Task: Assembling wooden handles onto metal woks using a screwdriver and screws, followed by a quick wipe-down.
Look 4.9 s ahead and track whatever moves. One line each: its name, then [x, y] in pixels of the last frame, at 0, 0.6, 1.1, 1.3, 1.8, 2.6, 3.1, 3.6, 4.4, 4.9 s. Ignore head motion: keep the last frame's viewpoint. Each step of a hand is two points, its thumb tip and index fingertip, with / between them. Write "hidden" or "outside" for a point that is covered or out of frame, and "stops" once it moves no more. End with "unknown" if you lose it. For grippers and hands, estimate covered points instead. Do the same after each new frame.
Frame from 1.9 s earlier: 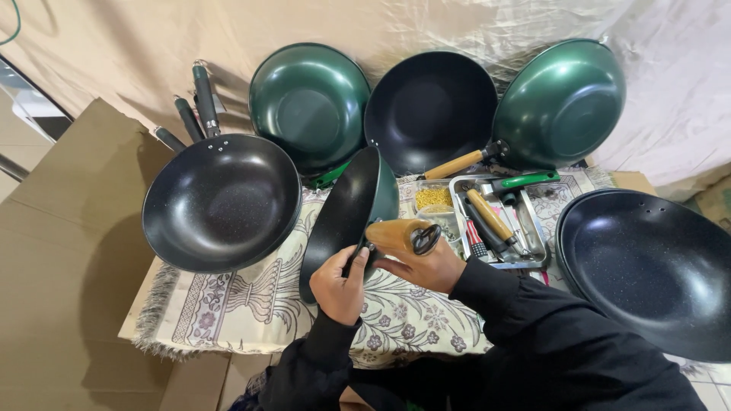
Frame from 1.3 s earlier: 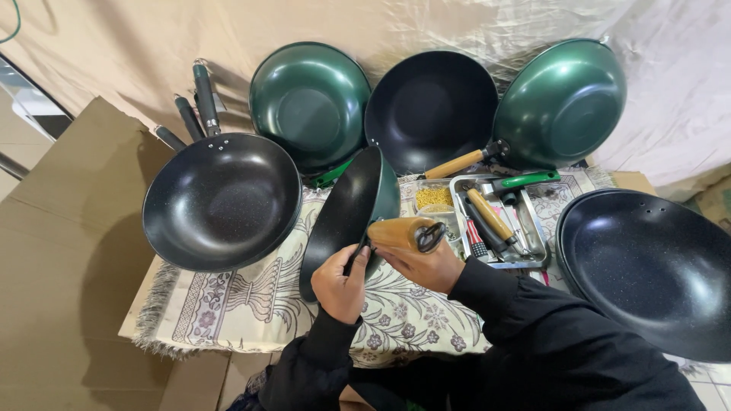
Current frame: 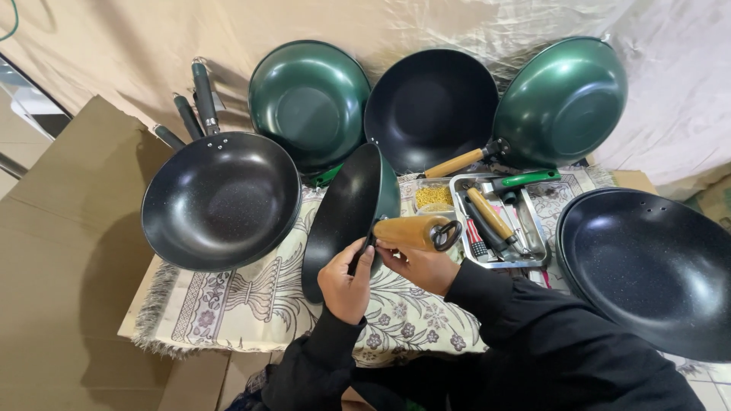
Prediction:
green wok with black interior and wooden handle: [352, 219] [350, 220] [351, 220] [351, 220] [353, 221] [354, 221] [356, 221] [359, 220] [370, 240] [366, 271]
left hand: [368, 246]/[368, 241] [368, 246]/[369, 240] [367, 247]/[369, 241] [368, 249]/[369, 243] [371, 248]/[372, 241] [373, 248]/[373, 244] [376, 248]/[376, 243] [387, 245]/[384, 234] [447, 260]/[442, 236] [369, 212]/[369, 182]
right hand: [375, 248]/[373, 238] [378, 248]/[368, 245] [376, 252]/[376, 241] [380, 251]/[373, 236] [375, 253]/[374, 238] [379, 254]/[380, 240] [380, 252]/[383, 245] [386, 247]/[396, 213] [436, 220]/[434, 207] [424, 226]/[418, 214]

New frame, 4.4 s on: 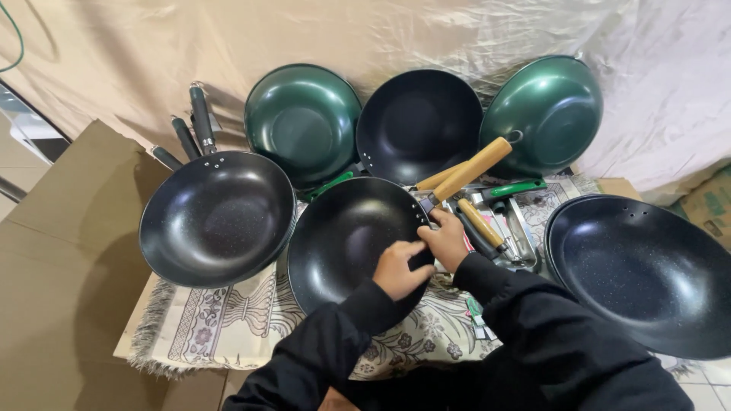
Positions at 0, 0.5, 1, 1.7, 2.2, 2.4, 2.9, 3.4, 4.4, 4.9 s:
green wok with black interior and wooden handle: [360, 251] [358, 283] [359, 297] [359, 299] [358, 300] [358, 298] [360, 295] [377, 288] [380, 288] [380, 280]
small round clear plastic container: hidden hidden hidden [406, 213] [373, 190] stops
left hand: [434, 269]/[429, 245] [360, 225]/[358, 196] [341, 227]/[338, 220] [329, 229]/[324, 225] [326, 232]/[321, 228] [325, 231]/[320, 227] [326, 230]/[321, 229] [328, 233]/[328, 225] [350, 231]/[339, 209] [475, 243]/[462, 244]
right hand: [424, 230]/[421, 218] [413, 237]/[407, 225] [407, 224]/[406, 221] [405, 225]/[412, 214] [388, 209]/[401, 195] [389, 212]/[389, 213] [417, 280]/[415, 253] [431, 251]/[430, 229] [469, 223]/[469, 216] [462, 248]/[465, 250]

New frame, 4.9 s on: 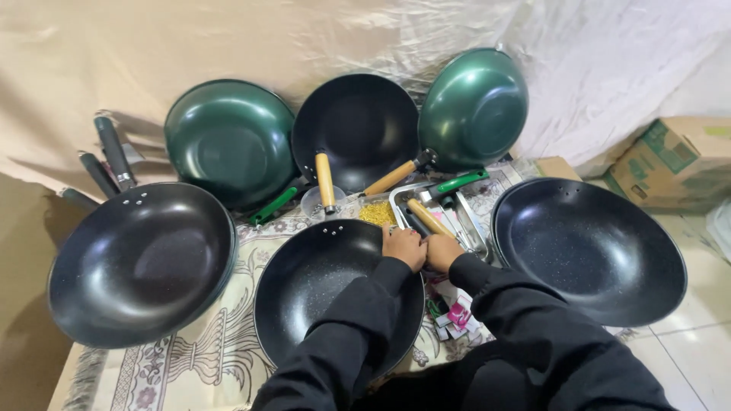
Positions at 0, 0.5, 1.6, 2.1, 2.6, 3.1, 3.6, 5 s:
red and white striped screwdriver: [417, 237] [421, 231] [333, 268] stops
left hand: [429, 243]/[417, 245] [372, 226]/[368, 219] [341, 274]/[335, 266] [339, 276]/[333, 268] [343, 274]/[332, 265] [342, 270]/[338, 267] [342, 273]/[332, 267] [343, 275]/[327, 264]
right hand: [417, 249]/[421, 250] [414, 244]/[429, 241] [328, 285]/[335, 286] [329, 285]/[335, 286] [327, 296]/[333, 283] [327, 298]/[334, 277] [330, 301]/[336, 278] [334, 297]/[337, 278]

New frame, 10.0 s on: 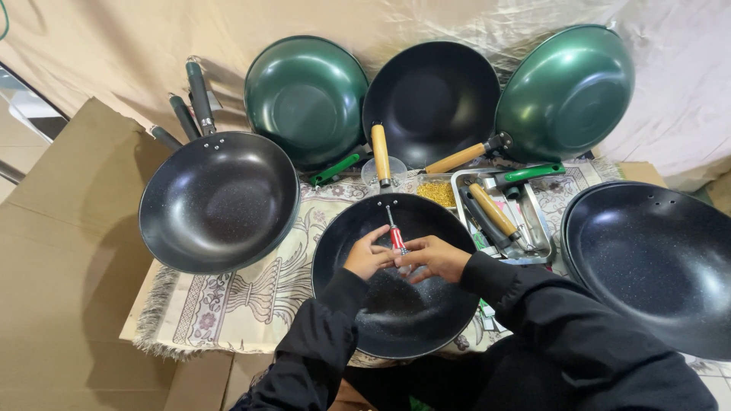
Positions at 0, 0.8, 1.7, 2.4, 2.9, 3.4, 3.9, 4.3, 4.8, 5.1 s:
left hand: [402, 253]/[388, 227] [401, 252]/[388, 226] [402, 249]/[387, 222] [404, 254]/[391, 224] [404, 252]/[390, 225] [407, 260]/[388, 224] [411, 258]/[405, 237] stops

